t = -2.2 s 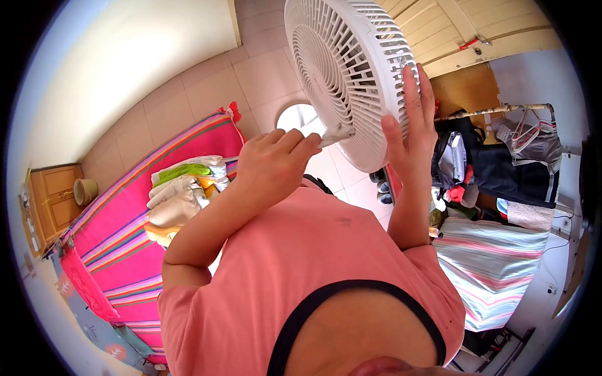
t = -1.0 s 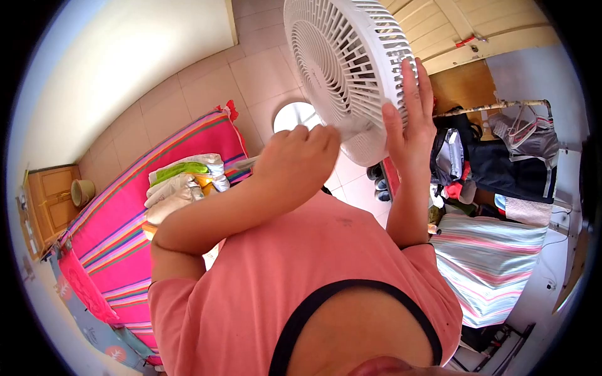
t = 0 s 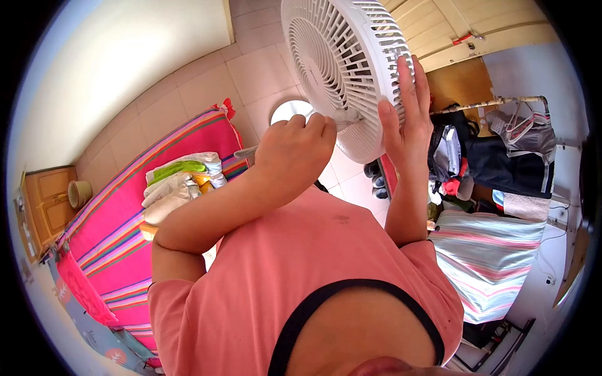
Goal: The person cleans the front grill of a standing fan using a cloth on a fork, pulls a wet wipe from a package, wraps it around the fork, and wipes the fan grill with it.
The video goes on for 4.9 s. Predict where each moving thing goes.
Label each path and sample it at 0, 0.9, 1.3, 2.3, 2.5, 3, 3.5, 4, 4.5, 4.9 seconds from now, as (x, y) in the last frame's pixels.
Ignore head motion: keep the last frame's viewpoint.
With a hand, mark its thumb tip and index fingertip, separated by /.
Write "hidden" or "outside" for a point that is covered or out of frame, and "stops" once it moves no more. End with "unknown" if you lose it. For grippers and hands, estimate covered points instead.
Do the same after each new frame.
metal fork: (252, 151) (287, 131) (324, 138) (281, 169) (300, 158) (342, 160) (271, 179) (293, 171) (280, 181) (266, 171)
dirty grayish wipe: (346, 119) (302, 120) (340, 129) (367, 136) (365, 140) (360, 149) (359, 144) (374, 141) (369, 150) (349, 135)
left hand: (308, 144)/(323, 126) (275, 149)/(285, 130) (309, 150)/(319, 135) (339, 154)/(350, 135) (357, 144)/(367, 129) (329, 175)/(339, 161) (330, 159)/(339, 147) (343, 159)/(350, 145) (335, 172)/(350, 155) (318, 154)/(329, 138)
right hand: (386, 96)/(403, 60) (380, 98)/(406, 60) (381, 97)/(404, 59) (375, 153)/(422, 106) (373, 150)/(421, 108) (379, 144)/(425, 102) stops

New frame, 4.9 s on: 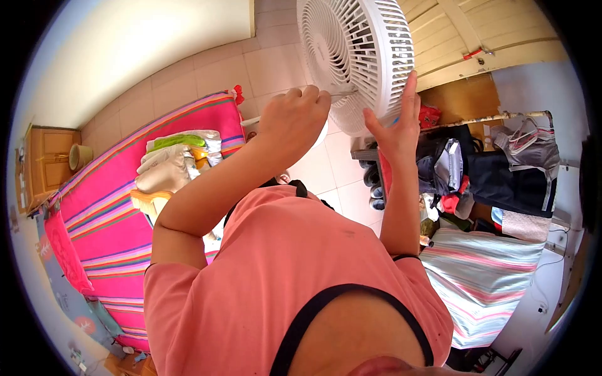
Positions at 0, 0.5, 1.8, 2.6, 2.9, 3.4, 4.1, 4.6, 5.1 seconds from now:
metal fork: (256, 120) (273, 120) (278, 108) (314, 128) (298, 144) (338, 147) (337, 150) (331, 162) (325, 156)
dirty grayish wipe: (341, 96) (363, 105) (355, 95) (329, 119) (311, 110) (334, 125) (320, 128) (307, 132) (313, 125)
left hand: (309, 112)/(321, 97) (327, 117)/(338, 107) (331, 108)/(339, 98) (310, 135)/(311, 129) (302, 122)/(311, 131) (317, 134)/(320, 123) (295, 118)/(301, 116) (281, 100)/(287, 96) (307, 117)/(307, 104)

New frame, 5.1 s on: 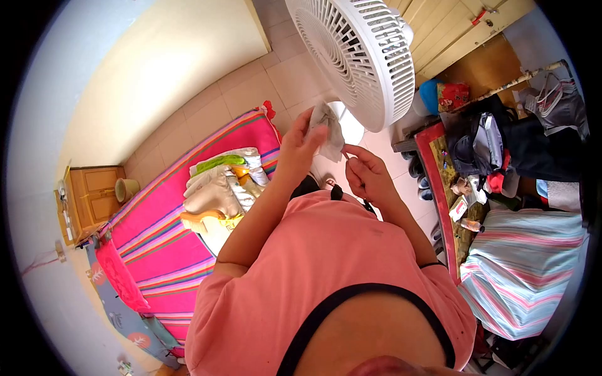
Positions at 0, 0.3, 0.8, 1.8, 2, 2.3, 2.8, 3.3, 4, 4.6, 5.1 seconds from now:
metal fork: (346, 156) (330, 150) (295, 92) (275, 66) (245, 51) (169, 61) (103, 100) (81, 170) (103, 169) (129, 168) (163, 143)
dirty grayish wipe: (326, 129) (304, 118) (272, 67) (245, 46) (215, 46) (136, 85) (105, 110) (81, 176) hidden hidden hidden
left hand: (318, 122)/(317, 109) (312, 119)/(306, 107) (265, 61)/(275, 66) (237, 40)/(247, 44) (204, 42)/(215, 45) (135, 85)/(138, 83) (103, 113)/(103, 113) (88, 182)/(89, 180) (42, 189)/(38, 196) (47, 123)/(40, 129) (116, 56)/(112, 57)
right hand: (351, 161)/(339, 150) (335, 157)/(321, 144) (297, 99)/(298, 92) (277, 73)/(278, 71) (245, 56)/(246, 56) (170, 60)/(172, 61) (105, 105)/(107, 107) (80, 171)/(80, 171) (105, 180)/(105, 178) (127, 170)/(131, 166) (162, 144)/(161, 141)

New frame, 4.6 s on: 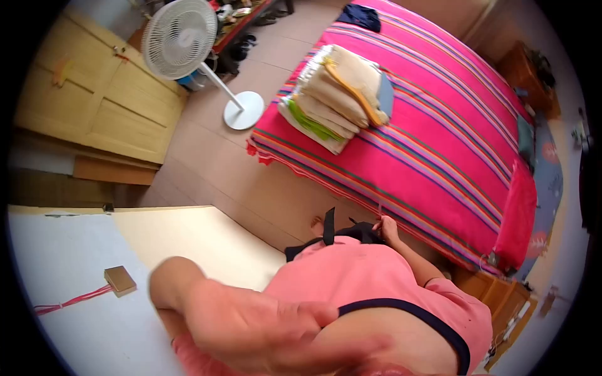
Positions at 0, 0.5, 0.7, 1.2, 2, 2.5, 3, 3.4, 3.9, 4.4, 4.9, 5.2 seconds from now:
metal fork: (380, 216) (300, 137) (271, 110) (239, 77) (250, 30) outside (248, 1) (245, 10) (241, 13) outside outside outside
wet wipes package: hidden (242, 13) (242, 13) (242, 13) (242, 13) (242, 13) (242, 13) (242, 13) (240, 13) outside outside outside
left hand: (332, 309)/(369, 328) (173, 149)/(171, 135) (158, 146)/(153, 135) (137, 108)/(134, 101) (219, 32)/(225, 38) (239, 12)/(241, 16) (218, 4)/(218, 7) (227, 10)/(222, 17) (238, 2)/(234, 6) outside outside outside
right hand: (383, 215)/(376, 217) (300, 137)/(300, 144) (272, 110)/(272, 117) (239, 78)/(238, 78) (251, 30)/(249, 33) outside/(253, 2) (247, 2)/(249, 5) (243, 9)/(247, 9) (240, 13)/(244, 11) outside outside outside

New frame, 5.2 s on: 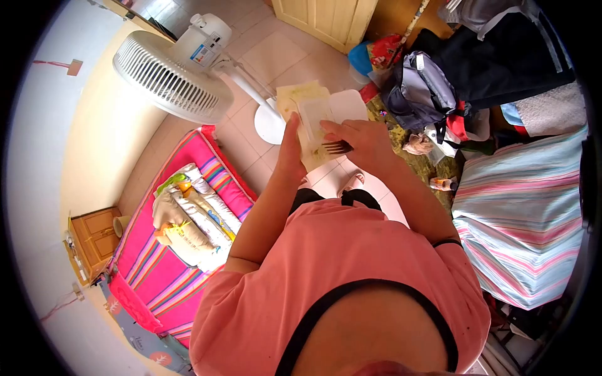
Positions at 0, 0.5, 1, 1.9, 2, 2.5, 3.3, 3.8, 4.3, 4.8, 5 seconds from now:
metal fork: (344, 147) (346, 118) (343, 137) (357, 140) (378, 122) (360, 139) (354, 150) (354, 152) (421, 142) (419, 179) (418, 187)
wet wipes package: (310, 124) (321, 140) (321, 134) (334, 141) (339, 141) (338, 144) (339, 148) (332, 149) (320, 147) (359, 148) (387, 158)
clean white wet wipe: hidden hidden hidden hidden hidden hidden hidden hidden (392, 171) (391, 197) (410, 199)
left hand: (290, 111)/(320, 108) (300, 126)/(328, 124) (305, 116)/(334, 117) (320, 117)/(347, 123) (327, 121)/(351, 129) (325, 124)/(350, 129) (335, 132)/(351, 139) (320, 134)/(340, 138) (297, 133)/(321, 131) (372, 145)/(370, 133) (404, 151)/(404, 147)
right hand: (336, 137)/(325, 121) (337, 116)/(338, 100) (331, 128)/(329, 121) (349, 132)/(345, 125) (363, 112)/(360, 109) (353, 134)/(347, 123) (347, 145)/(345, 139) (343, 146)/(343, 141) (404, 130)/(399, 129) (386, 162)/(381, 162) (412, 171)/(408, 172)

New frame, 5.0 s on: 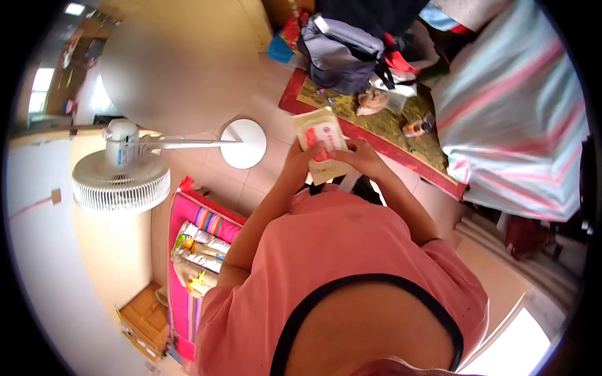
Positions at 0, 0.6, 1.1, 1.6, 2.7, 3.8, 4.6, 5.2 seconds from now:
metal fork: (364, 159) (388, 165) (264, 181) (203, 256) (160, 244) (152, 226) (122, 225) (130, 230)
wet wipes package: (323, 144) (383, 115) (377, 116) stops
clean white wet wipe: (349, 181) (381, 151) (259, 194) (194, 270) (155, 247) (148, 245) (130, 243) (132, 247)
left hand: (315, 139)/(319, 132) (346, 144)/(335, 138) (252, 196)/(255, 193) (179, 276)/(184, 267) (156, 251)/(156, 238) (140, 247)/(141, 243) (122, 241)/(126, 233) (132, 259)/(130, 250)
right hand: (332, 155)/(337, 153) (379, 118)/(374, 129) (250, 189)/(245, 187) (194, 262)/(197, 260) (143, 238)/(147, 240) (143, 224)/(149, 226) (127, 243)/(126, 227) (132, 236)/(129, 230)

